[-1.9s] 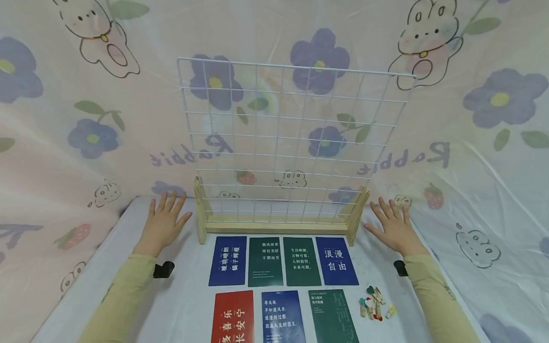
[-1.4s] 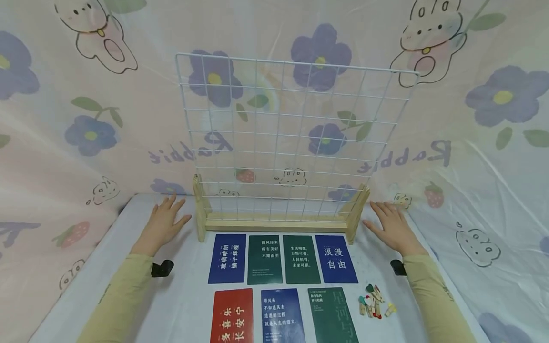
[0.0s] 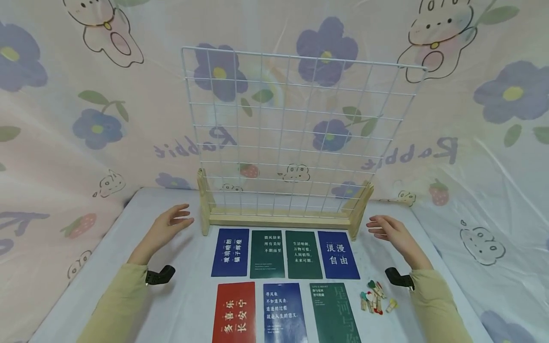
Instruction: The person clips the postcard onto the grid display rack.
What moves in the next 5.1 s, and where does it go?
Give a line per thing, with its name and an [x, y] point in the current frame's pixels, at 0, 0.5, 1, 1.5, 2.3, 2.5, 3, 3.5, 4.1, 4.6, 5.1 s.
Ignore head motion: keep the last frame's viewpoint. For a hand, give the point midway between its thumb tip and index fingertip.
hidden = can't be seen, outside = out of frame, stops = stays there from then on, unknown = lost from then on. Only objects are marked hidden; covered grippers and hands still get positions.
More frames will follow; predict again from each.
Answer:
left hand: [191, 213] [199, 221] [200, 227] [210, 234] [220, 236] [220, 236] [223, 236] [223, 239] stops
right hand: [377, 218] [378, 226] [372, 232] [370, 238] [370, 242] [371, 243] [370, 245] [369, 246] [365, 248] [366, 249] [370, 256]

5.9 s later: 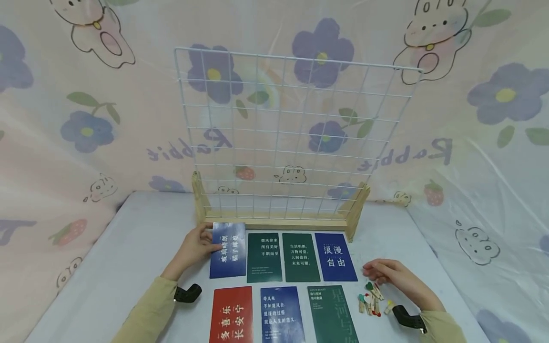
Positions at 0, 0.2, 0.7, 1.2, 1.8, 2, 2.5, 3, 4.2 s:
blue postcard with two lines of sideways white text: [228, 250] [227, 248] [226, 242] [227, 239] [228, 237] [228, 237] [228, 237] [227, 231] [234, 207]
wooden clip with a dark green heart: [372, 290] [372, 290] [372, 290] [372, 288] [369, 286] [369, 285] [368, 282] [367, 273] [337, 219]
left hand: [219, 237] [219, 237] [217, 233] [217, 228] [219, 228] [219, 227] [219, 228] [217, 224] [224, 200]
right hand: [371, 266] [372, 269] [370, 276] [370, 285] [369, 285] [369, 285] [369, 282] [371, 270] [341, 217]

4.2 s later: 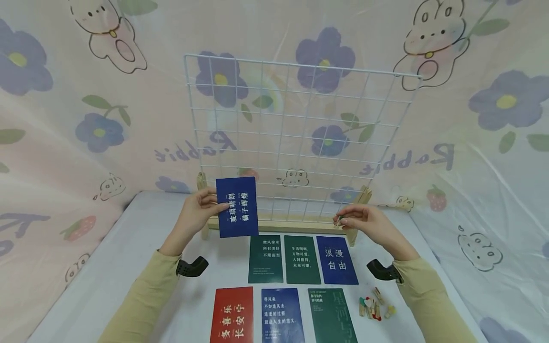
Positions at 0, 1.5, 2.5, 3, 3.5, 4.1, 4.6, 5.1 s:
blue postcard with two lines of sideways white text: [238, 207] [233, 159] [230, 137] [223, 121] [225, 114] stops
wooden clip with a dark green heart: [338, 221] [297, 157] [270, 128] [256, 106] [250, 87] [236, 79] [231, 81] [228, 80]
left hand: [228, 201] [221, 155] [215, 128] [208, 113] [209, 104] stops
right hand: [342, 219] [303, 151] [275, 121] [262, 99] [256, 79] [240, 69] [235, 70] [230, 69]

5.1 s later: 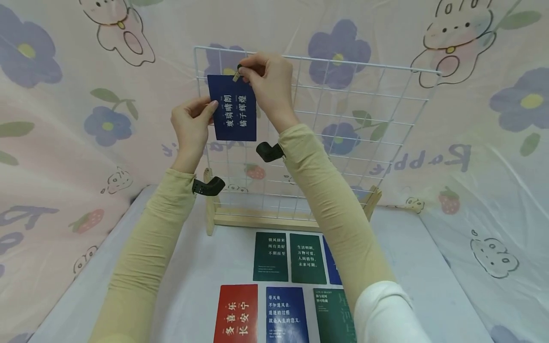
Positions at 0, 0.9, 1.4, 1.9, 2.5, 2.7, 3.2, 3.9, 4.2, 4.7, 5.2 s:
left hand: [216, 97] [217, 97] [216, 97] [207, 99] [216, 128] [226, 158] [246, 209] [257, 237] [257, 238] [257, 236] [261, 236]
right hand: [240, 63] [235, 64] [239, 63] [259, 85] [289, 125] [306, 139] [343, 174] [372, 225] [378, 245] [383, 264] [383, 271]

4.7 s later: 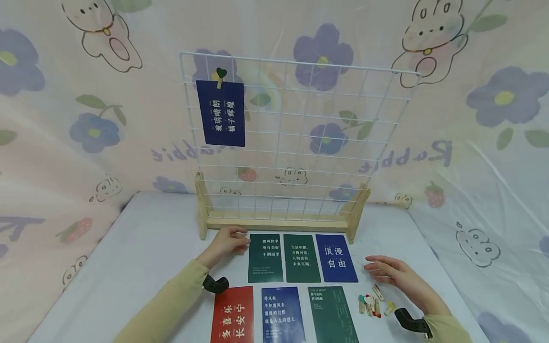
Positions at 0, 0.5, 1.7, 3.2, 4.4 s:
right hand: [374, 261] [375, 268] [379, 282] [379, 289] [380, 291]

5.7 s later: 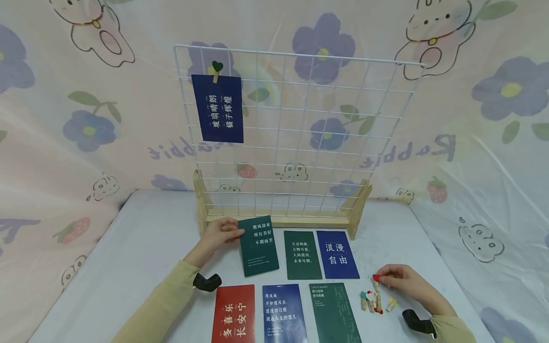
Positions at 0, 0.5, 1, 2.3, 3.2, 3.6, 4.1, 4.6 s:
dark green postcard with three lines of white text: [258, 246] [256, 244] [256, 243] [255, 247] [255, 244] [256, 238] [258, 234] [261, 227]
wooden clip with a red heart: [377, 282] [378, 279] [379, 278] [355, 255] [343, 244] [336, 236] [327, 230] [322, 225]
left hand: [242, 230] [241, 227] [240, 227] [240, 231] [241, 227] [243, 222] [244, 217] [247, 211]
right hand: [381, 280] [383, 276] [384, 275] [359, 251] [349, 241] [343, 234] [333, 227] [328, 223]

